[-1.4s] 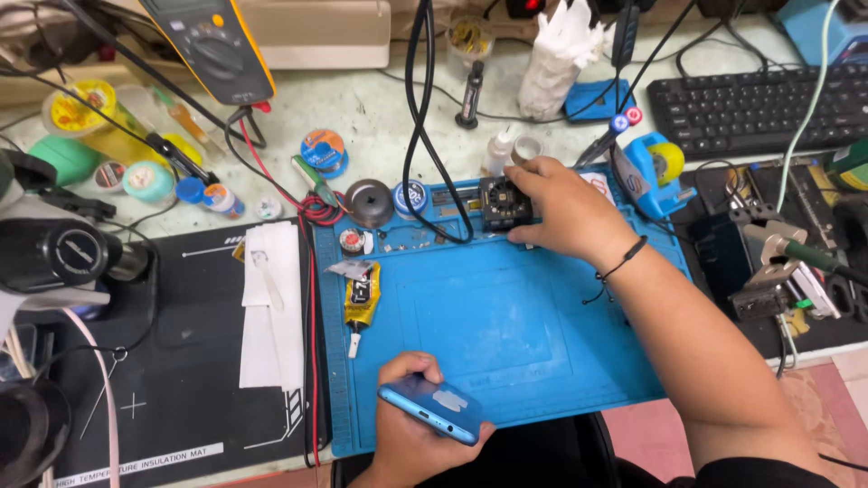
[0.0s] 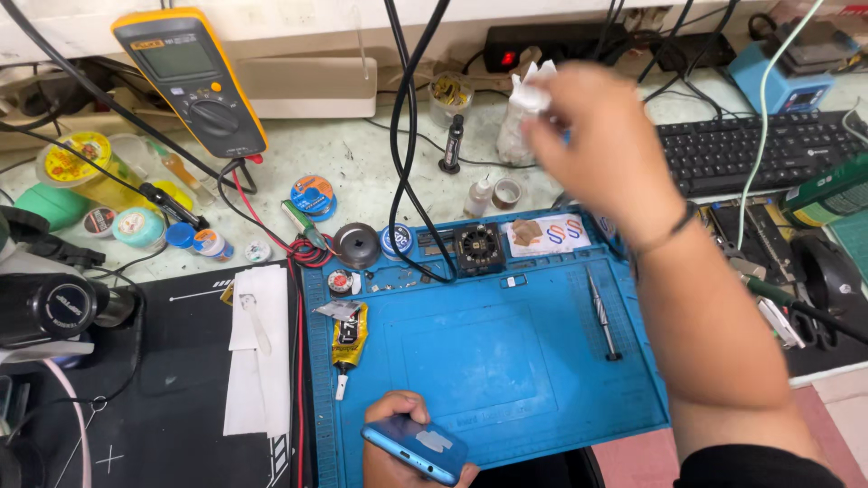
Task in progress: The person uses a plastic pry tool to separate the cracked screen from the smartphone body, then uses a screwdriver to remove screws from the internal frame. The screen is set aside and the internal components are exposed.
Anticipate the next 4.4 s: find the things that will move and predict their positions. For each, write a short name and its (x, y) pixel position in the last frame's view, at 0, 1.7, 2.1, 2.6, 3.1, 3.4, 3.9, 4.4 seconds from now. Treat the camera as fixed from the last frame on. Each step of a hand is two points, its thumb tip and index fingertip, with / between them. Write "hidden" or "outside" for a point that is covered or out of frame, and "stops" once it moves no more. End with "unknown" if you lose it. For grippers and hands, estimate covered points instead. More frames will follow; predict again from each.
smartphone body with cracked screen: (414, 453) (447, 442) (481, 422) (462, 425) (463, 450) (468, 453) (481, 456) (487, 452)
blue phone back cover: (418, 446) (446, 436) (481, 414) (461, 420) (450, 408) (458, 414) (464, 424) (482, 437)
triangular pry pick: hidden hidden (545, 343) (524, 409) (511, 432) (517, 431) (527, 441) (555, 439)
left hand: (473, 461)/(410, 396) (511, 464)/(441, 411) (494, 434)/(452, 414) (480, 449)/(464, 410) (445, 433)/(438, 403) (459, 440)/(457, 407) (477, 448)/(477, 417) (502, 465)/(501, 432)

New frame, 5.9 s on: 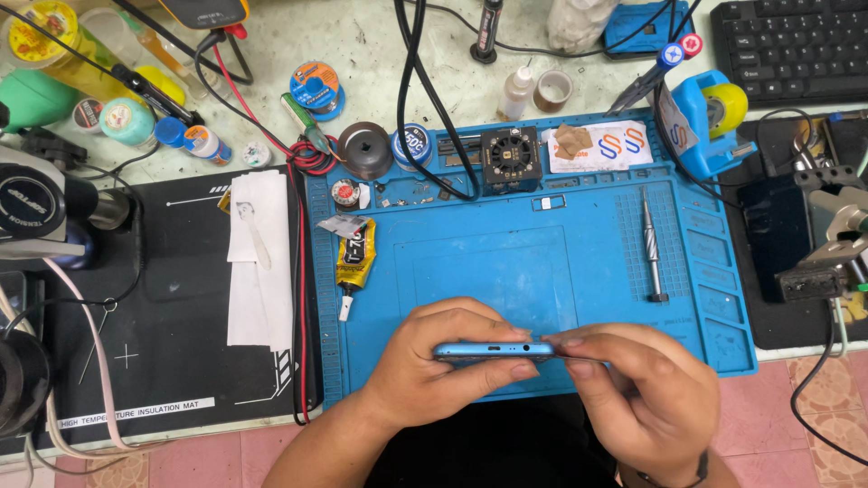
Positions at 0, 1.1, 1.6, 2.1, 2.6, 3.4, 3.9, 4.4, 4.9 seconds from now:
smartphone body with cracked screen: (494, 355) (511, 353) (529, 359) (515, 353) (520, 370) (510, 382) (525, 361) (540, 352) (562, 277)
blue phone back cover: (494, 348) (511, 346) (529, 350) (516, 344) (519, 361) (510, 372) (525, 350) (540, 330) (484, 309)
triangular pry pick: (563, 355) (571, 344) (577, 364) (533, 369) hidden hidden (609, 298) (588, 315) (588, 315)
left hand: (516, 370)/(516, 341) (539, 375)/(538, 336) (562, 381)/(560, 339) (554, 370)/(558, 330) (560, 385)/(558, 352) (564, 407)/(546, 372) (550, 387)/(542, 348) (572, 393)/(511, 255) (382, 311)/(392, 298)
right hand: (573, 352)/(581, 339) (594, 351)/(593, 334) (596, 369)/(610, 351) (579, 400)/(561, 362) (569, 387)/(565, 370) (542, 395)/(541, 369) (616, 313)/(618, 300) (593, 391)/(581, 317) (656, 278)/(660, 253)

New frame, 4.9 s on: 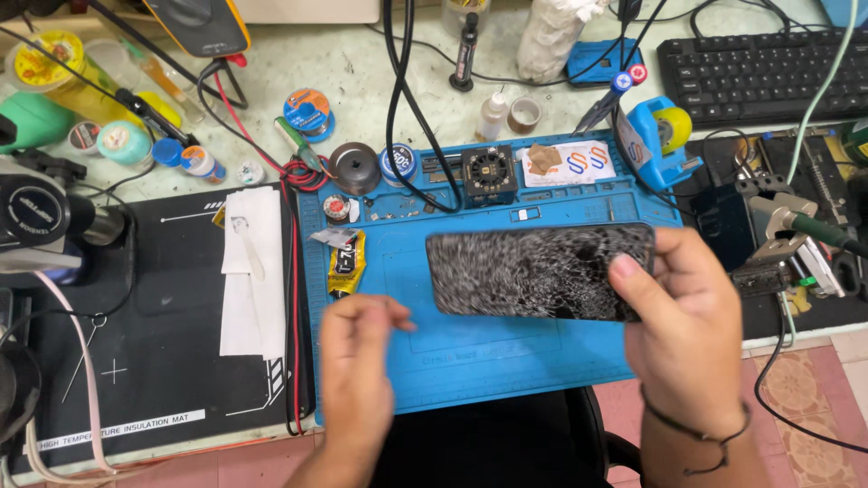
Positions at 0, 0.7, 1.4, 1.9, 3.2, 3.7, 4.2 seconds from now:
smartphone body with cracked screen: (540, 272) (413, 293) (412, 291) (410, 301) (447, 315) stops
blue phone back cover: (474, 304) (417, 288) (414, 283) (410, 294) (458, 307) (475, 302) (477, 289)
triangular pry pick: (562, 295) (562, 295) (546, 302) (496, 319) (531, 318) (504, 325) (503, 326)
left hand: (380, 313)/(388, 302) (438, 301)/(392, 255) (441, 299)/(377, 253) (458, 311)/(384, 278) (483, 335)/(434, 264) (503, 344)/(439, 270) (508, 346)/(434, 273)
right hand: (617, 267)/(619, 247) (540, 330)/(548, 303) (552, 314)/(553, 299) (497, 334)/(509, 325) (530, 330)/(534, 311) (513, 337)/(522, 319) (513, 332)/(523, 320)

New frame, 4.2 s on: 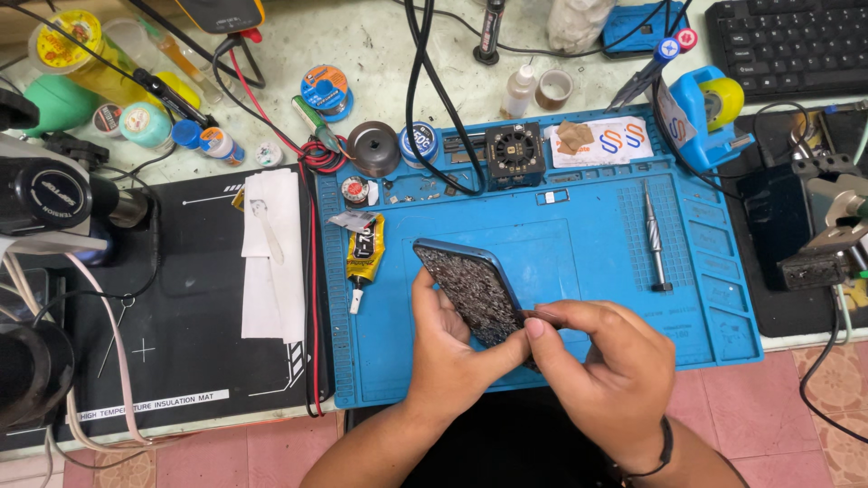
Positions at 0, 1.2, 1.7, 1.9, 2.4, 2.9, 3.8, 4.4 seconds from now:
smartphone body with cracked screen: (472, 296) (479, 308) (478, 303) (485, 301) (469, 291) (495, 281) (522, 310) (573, 287)
blue phone back cover: (499, 274) (478, 276) (477, 268) (488, 261) hidden hidden (481, 317) (460, 312)
triangular pry pick: (528, 316) (539, 322) (536, 303) (543, 306) (582, 283) (590, 268) stops
left hand: (530, 334)/(454, 257) (541, 339)/(456, 269) (537, 333)/(456, 267) (542, 339)/(469, 260) (515, 316)/(463, 248) (516, 326)/(477, 257) (487, 348)/(470, 267) (455, 347)/(447, 266)
right hand: (536, 320)/(548, 308) (534, 320)/(558, 316) (538, 314)/(556, 306) (550, 318)/(563, 303) (575, 289)/(587, 268) (491, 365)/(525, 276) (542, 369)/(518, 299) (630, 321)/(551, 290)

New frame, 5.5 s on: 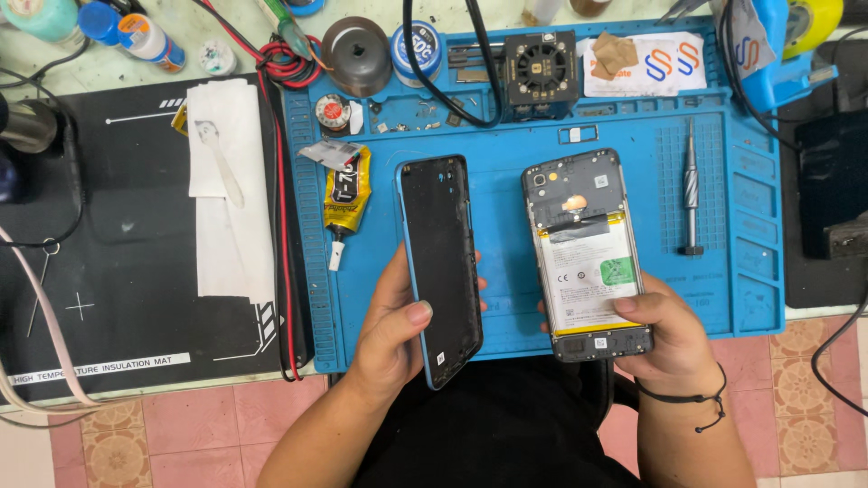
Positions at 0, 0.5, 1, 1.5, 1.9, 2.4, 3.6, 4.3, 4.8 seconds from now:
smartphone body with cracked screen: (586, 255) (553, 273) (560, 270) (518, 280) stops
blue phone back cover: (439, 268) (437, 264) (435, 286) (337, 338) (338, 347) (335, 314) (333, 247) (308, 231) (295, 224)
yellow T-7000 glue tube: (346, 190) (346, 190) (346, 190) (346, 190) (351, 178) (682, 151) (691, 90) stops
left hand: (424, 304)/(446, 225) (413, 293)/(443, 220) (401, 307)/(446, 245) (322, 365)/(353, 288) (328, 361)/(346, 291) (326, 329)/(348, 280) (349, 309)/(304, 261) (318, 353)/(282, 325) (345, 370)/(308, 342)
right hand: (624, 304)/(564, 261) (575, 321)/(553, 292) (583, 314)/(611, 258) (469, 229)/(469, 194) (363, 146)/(351, 130) (745, 122)/(755, 127) (583, 299)/(593, 274) (389, 329)/(375, 290) (417, 337)/(417, 284)

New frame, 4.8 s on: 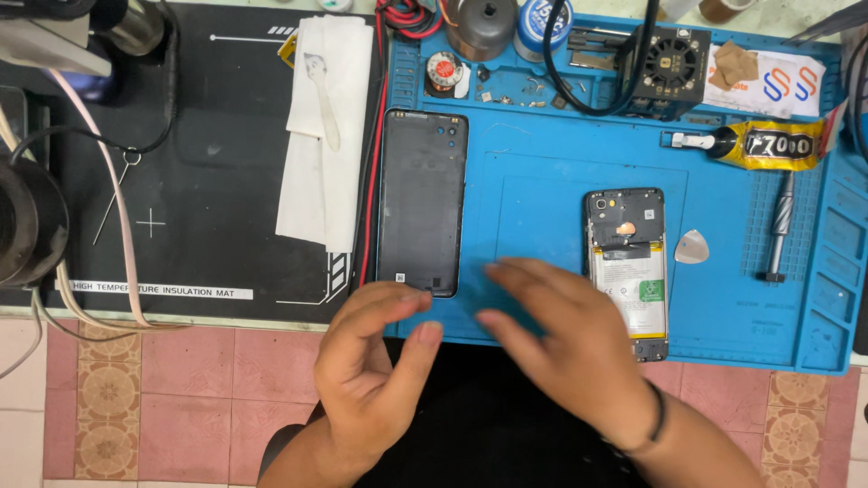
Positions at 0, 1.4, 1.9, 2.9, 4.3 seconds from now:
triangular pry pick: (692, 248) (692, 249) (683, 255) (844, 223) (844, 223)
left hand: (435, 329)/(415, 300) (512, 329)/(485, 289) (480, 326)/(450, 299) (487, 318)/(466, 305) (552, 362)/(542, 316)
right hand: (492, 314)/(502, 269) (686, 261)/(688, 228) (694, 267)/(713, 252) (598, 325)/(615, 263) (604, 312)/(604, 276)

